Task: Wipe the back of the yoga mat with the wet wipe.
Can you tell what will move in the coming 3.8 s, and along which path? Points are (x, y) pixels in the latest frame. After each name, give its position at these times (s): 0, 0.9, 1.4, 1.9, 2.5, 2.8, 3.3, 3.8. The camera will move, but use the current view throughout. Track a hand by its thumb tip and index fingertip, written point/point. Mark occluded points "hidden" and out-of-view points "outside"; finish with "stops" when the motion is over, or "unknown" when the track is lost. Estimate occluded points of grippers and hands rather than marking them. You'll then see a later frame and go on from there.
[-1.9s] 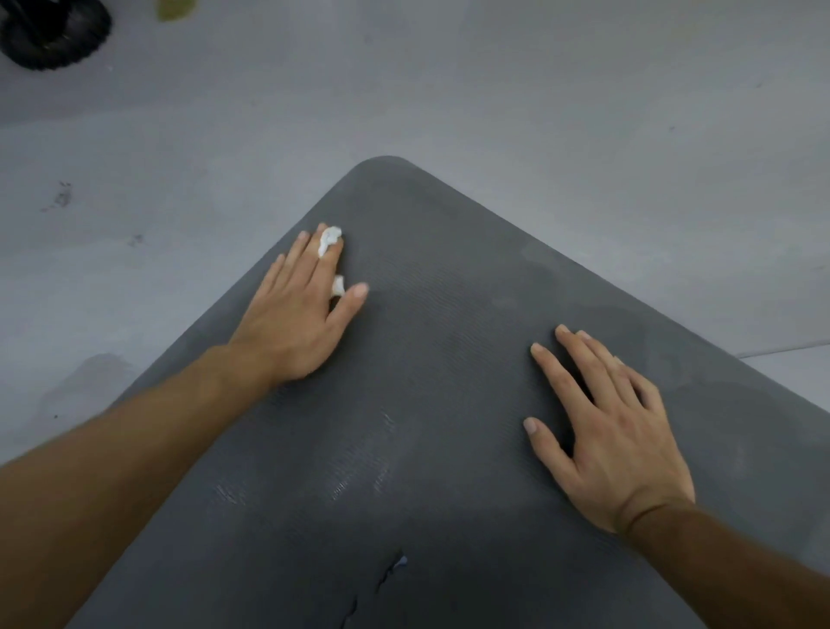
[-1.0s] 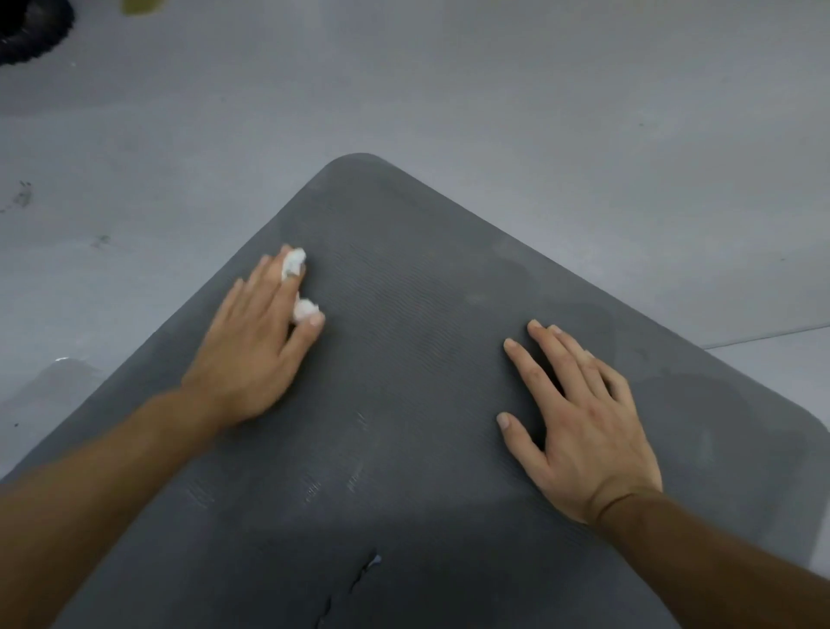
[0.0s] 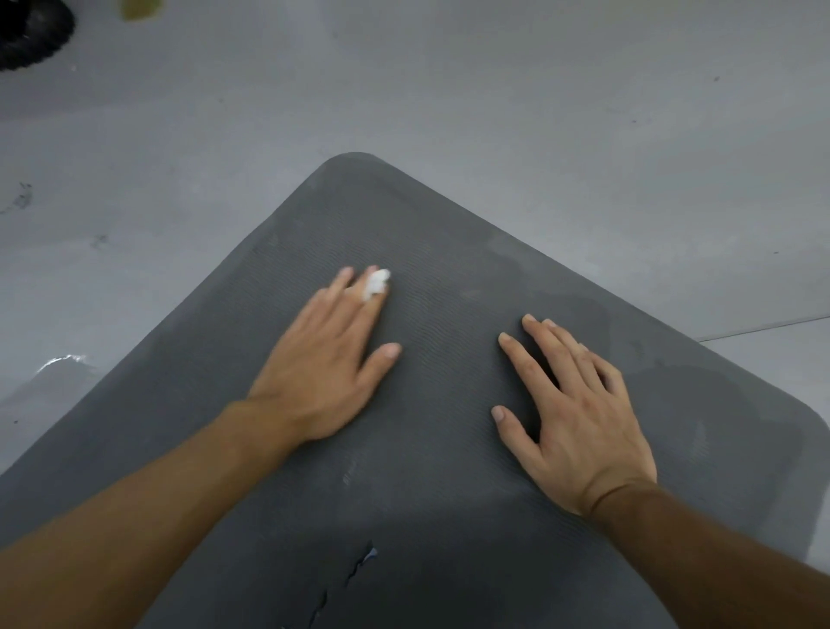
white wet wipe: (375, 284) (395, 314) (459, 338) (389, 271) (407, 447) (373, 308) (397, 407) (357, 259)
left hand: (389, 339)/(377, 276) (378, 363)/(403, 305) (432, 384)/(466, 324) (381, 295)/(406, 248) (379, 501)/(416, 431) (358, 342)/(384, 292) (384, 490)/(403, 398) (357, 296)/(363, 240)

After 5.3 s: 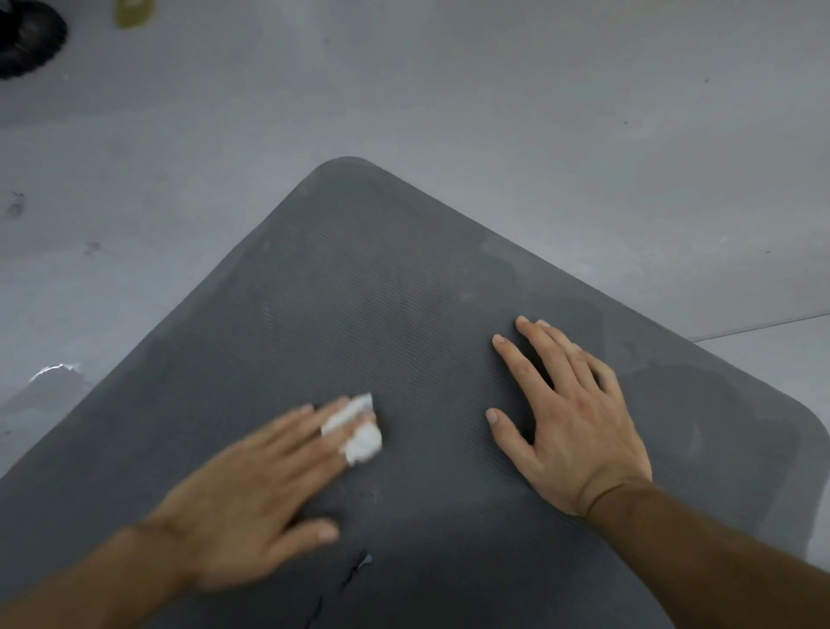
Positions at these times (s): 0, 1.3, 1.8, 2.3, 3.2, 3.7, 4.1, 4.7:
white wet wipe: (357, 432) (298, 241) (403, 554) (360, 248) (418, 284) (416, 303) (413, 300) (474, 226)
left hand: (343, 523)/(369, 431) (315, 300)/(305, 242) (374, 586)/(405, 532) (384, 310)/(372, 249) (424, 351)/(431, 293) (379, 348)/(363, 286) (390, 363)/(382, 297) (405, 371)/(389, 292)
right hand: (494, 406)/(506, 339) (495, 407)/(505, 339) (496, 406)/(506, 338) (494, 405)/(506, 338) (494, 406)/(505, 339) (494, 407)/(502, 340) (379, 356)/(382, 297) (433, 255)/(477, 214)

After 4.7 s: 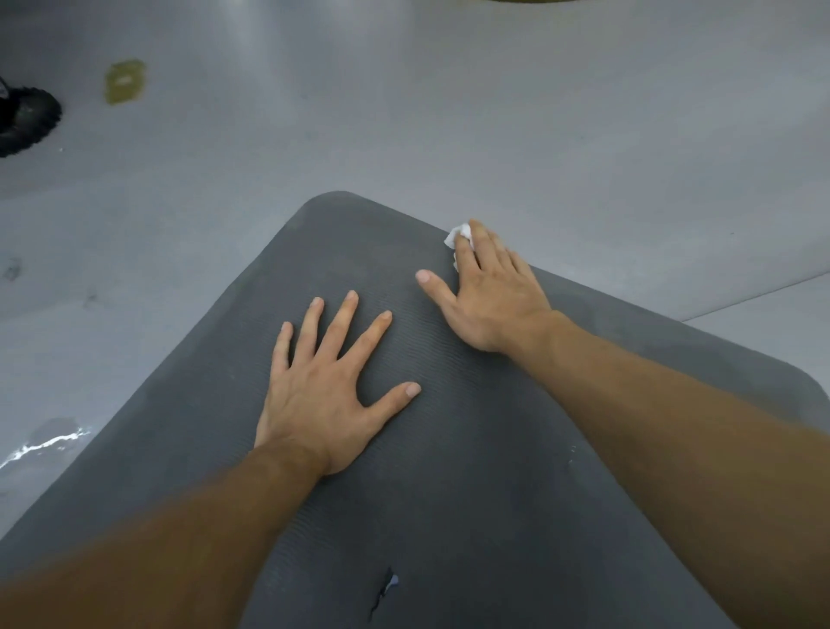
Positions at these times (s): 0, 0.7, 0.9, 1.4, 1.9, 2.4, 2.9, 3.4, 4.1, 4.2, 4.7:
white wet wipe: (459, 240) (477, 246) (536, 288) (536, 272) (572, 301) (596, 391) (613, 318) (610, 316) (558, 404) (533, 340) (681, 423)
right hand: (424, 268)/(460, 229) (438, 293)/(481, 238) (500, 344)/(542, 284) (493, 309)/(538, 262) (534, 332)/(581, 283) (561, 469)/(599, 384) (574, 367)/(620, 309) (569, 345)/(618, 296) (529, 493)/(557, 393) (501, 406)/(536, 327) (659, 507)/(688, 404)

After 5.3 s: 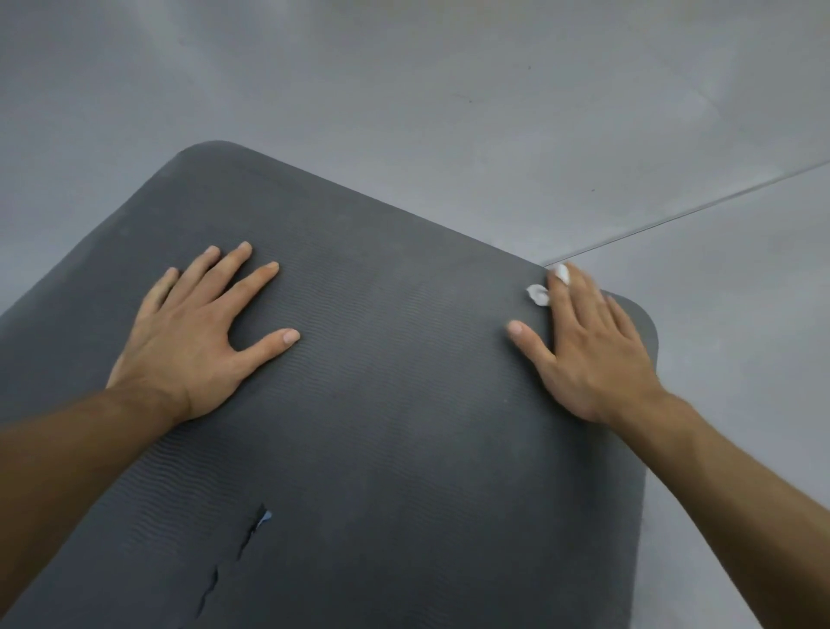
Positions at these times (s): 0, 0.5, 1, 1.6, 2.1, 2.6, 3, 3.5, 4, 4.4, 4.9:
white wet wipe: (547, 287) (614, 372) (606, 333) (596, 413) (532, 600) outside (420, 464) (264, 473) (185, 402) (192, 330) (267, 616)
left hand: (286, 322)/(266, 256) (287, 322)/(267, 256) (286, 323)/(262, 254) (297, 367)/(284, 310) (328, 558)/(316, 466) outside outside outside outside outside outside
right hand: (517, 322)/(556, 268) (566, 428)/(609, 365) (552, 364)/(612, 317) (531, 471)/(598, 389) outside/(528, 589) outside (415, 536)/(433, 434) (277, 558)/(269, 459) (206, 484)/(200, 390) (190, 402)/(209, 326) outside/(281, 578)

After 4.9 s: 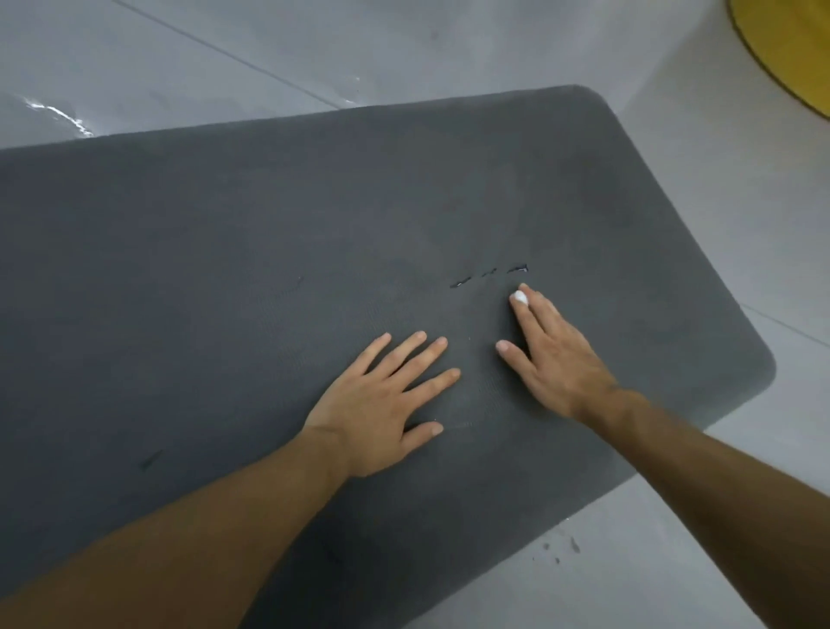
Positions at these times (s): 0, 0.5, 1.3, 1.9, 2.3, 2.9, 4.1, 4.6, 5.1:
white wet wipe: (520, 297) (344, 423) (291, 518) (290, 576) (337, 471) (276, 340) (63, 517) outside outside
left hand: (440, 419)/(454, 362) (268, 450)/(268, 378) (207, 485)/(199, 416) (201, 510)/(189, 440) (198, 519)/(188, 444) (175, 530)/(164, 454) (91, 589)/(44, 472) outside/(4, 532) outside
right hand: (504, 341)/(521, 296) (315, 510)/(335, 419) (315, 600)/(285, 515) outside/(293, 605) (358, 571)/(340, 480) (268, 390)/(281, 323) (115, 572)/(58, 565) (196, 543)/(138, 479) (13, 535)/outside

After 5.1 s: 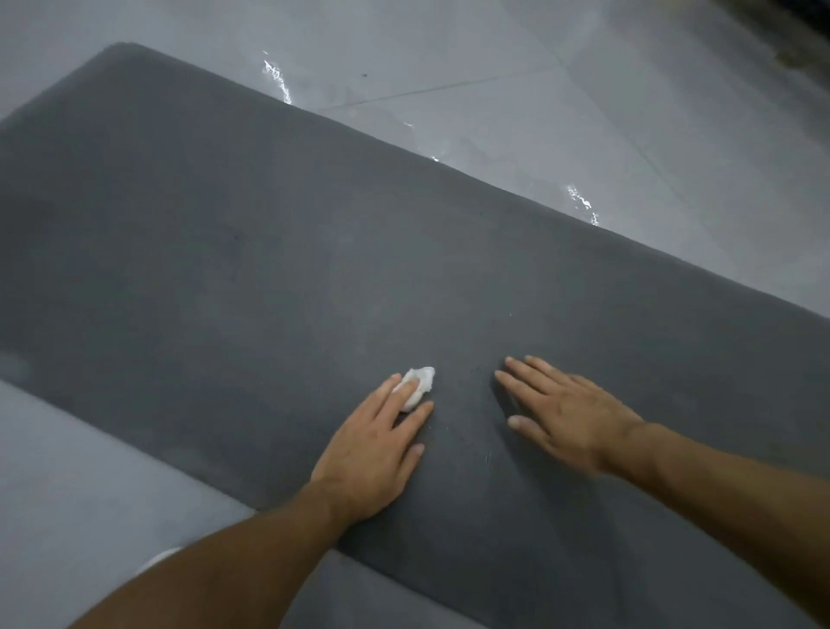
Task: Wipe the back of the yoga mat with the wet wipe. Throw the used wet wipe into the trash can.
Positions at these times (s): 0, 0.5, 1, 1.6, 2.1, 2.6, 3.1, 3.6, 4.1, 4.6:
white wet wipe: (415, 386) (335, 338) (404, 408) (272, 355) (373, 359) (340, 354) (339, 319) (305, 337) (112, 252) outside
left hand: (421, 442)/(423, 400) (337, 372)/(324, 337) (402, 469)/(400, 412) (315, 407)/(272, 357) (351, 405)/(365, 362) (304, 348)/(323, 348) (282, 342)/(336, 307) (267, 370)/(296, 349) (105, 259)/(101, 275) outside
right hand: (508, 413)/(497, 363) (479, 407)/(486, 362) (454, 385)/(465, 350) (399, 380)/(421, 333) (415, 391)/(423, 341) (368, 395)/(385, 348) (365, 385)/(390, 330) (322, 359)/(333, 348) (182, 262)/(179, 250) outside

